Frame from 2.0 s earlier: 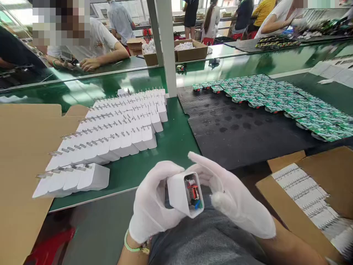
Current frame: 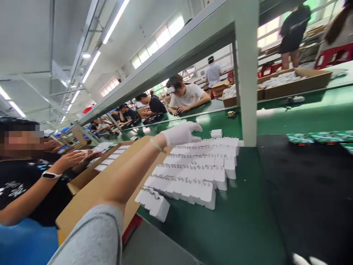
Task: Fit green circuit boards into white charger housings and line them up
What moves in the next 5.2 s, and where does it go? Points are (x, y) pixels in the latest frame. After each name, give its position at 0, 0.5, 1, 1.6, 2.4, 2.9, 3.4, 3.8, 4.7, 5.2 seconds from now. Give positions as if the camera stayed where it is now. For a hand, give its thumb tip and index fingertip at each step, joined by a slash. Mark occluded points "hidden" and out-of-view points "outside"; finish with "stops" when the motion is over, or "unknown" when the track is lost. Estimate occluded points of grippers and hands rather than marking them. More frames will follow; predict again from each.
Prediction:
bunch of white charger housings: (152, 202) (157, 203) (204, 251) (257, 223) (236, 189) stops
left hand: (199, 140)/(201, 132) (161, 207)/(152, 186) outside/(198, 230) (277, 248)/(258, 216) (279, 254)/(291, 264) outside outside outside outside outside

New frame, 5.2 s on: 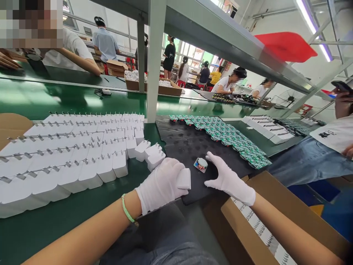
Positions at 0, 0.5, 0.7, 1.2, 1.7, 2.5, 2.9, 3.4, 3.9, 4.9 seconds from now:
white charger housing: (184, 179) (179, 175) (178, 173) (172, 186) (164, 204) (161, 217) (157, 219) (156, 227) (151, 228) (163, 236)
green circuit board: (201, 165) (201, 167) (197, 168) (199, 175) (197, 206) (200, 216) (200, 219) (202, 231) (201, 230) (178, 234)
left hand: (184, 187)/(182, 177) (182, 185)/(181, 170) (182, 184)/(182, 169) (178, 197)/(176, 173) (176, 217)/(174, 189) (178, 222)/(175, 196) (178, 229)/(172, 198) (176, 226)/(171, 200) (171, 227)/(164, 202) (182, 238)/(175, 210)
right hand: (206, 178)/(207, 152) (200, 171)/(195, 160) (211, 171)/(194, 162) (203, 180)/(196, 167) (203, 208)/(196, 208) (208, 237)/(198, 218) (209, 243)/(198, 220) (216, 256)/(203, 240) (221, 259)/(205, 243) (191, 249)/(163, 190)

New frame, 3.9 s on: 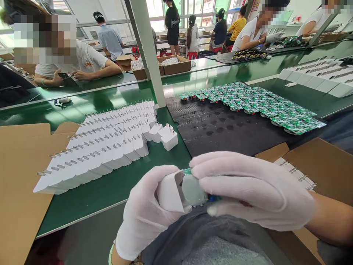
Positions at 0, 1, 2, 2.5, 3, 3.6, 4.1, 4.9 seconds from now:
white charger housing: (173, 192) (183, 199) (138, 176) (112, 143) (88, 114) stops
white charger housing: (170, 140) (170, 140) (170, 140) hidden hidden (200, 149) (195, 143) (196, 144)
green circuit board: (196, 188) (186, 195) (141, 155) hidden hidden hidden hidden hidden
left hand: (183, 191)/(173, 171) (194, 199)/(182, 176) (147, 155)/(144, 132) unknown
right hand: (215, 212)/(199, 199) (192, 204)/(172, 162) unknown

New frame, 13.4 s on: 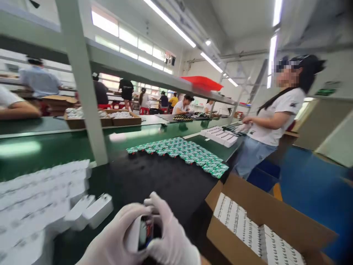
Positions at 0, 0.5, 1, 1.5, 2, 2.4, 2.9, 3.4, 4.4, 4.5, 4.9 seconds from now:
white charger housing: (140, 233) (139, 234) (140, 233) (140, 227) (131, 216) (135, 217) (131, 230) (131, 233) (134, 238) (135, 238) (140, 228)
green circuit board: (147, 232) (144, 232) (145, 231) (151, 225) (156, 220) (159, 216) (156, 232) (150, 241) (146, 239) (146, 238) (151, 231)
left hand: (152, 236)/(152, 212) (146, 252)/(154, 214) (147, 243)/(154, 212) (147, 235)/(144, 213) (136, 226)/(136, 197) (135, 236)/(139, 200) (132, 256)/(142, 207) (137, 253)/(141, 209) outside/(145, 211) outside/(147, 209) (144, 247)/(144, 209)
right hand: (144, 252)/(150, 195) (146, 225)/(134, 209) (151, 218)/(136, 212) (141, 215)/(126, 219) (119, 247)/(110, 234) (144, 233)/(151, 199) (149, 249)/(157, 208) (151, 249)/(148, 214) (151, 228)/(136, 205) (152, 225)/(136, 207) (160, 204)/(138, 203)

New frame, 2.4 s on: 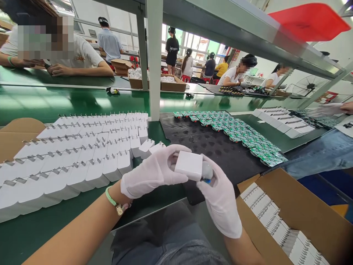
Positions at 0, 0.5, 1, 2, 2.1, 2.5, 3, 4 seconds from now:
white charger housing: (189, 165) (189, 172) (188, 174) (191, 179) (192, 179) (195, 174) (187, 171) (187, 183)
green circuit board: (207, 172) (213, 183) (211, 187) (201, 183) (201, 183) (202, 181) (202, 178) (214, 191)
left hand: (190, 178)/(191, 153) (189, 189)/(197, 159) (192, 189)/(197, 160) (189, 201)/(200, 164) (190, 201)/(201, 163) (195, 188)/(198, 161) (187, 179)/(193, 159) (193, 193)/(195, 172)
right hand: (193, 179)/(199, 157) (203, 192)/(219, 165) (206, 192)/(215, 166) (212, 178)/(194, 155) (212, 176)/(194, 157) (215, 163)/(193, 155) (187, 187)/(197, 157) (203, 208)/(215, 169)

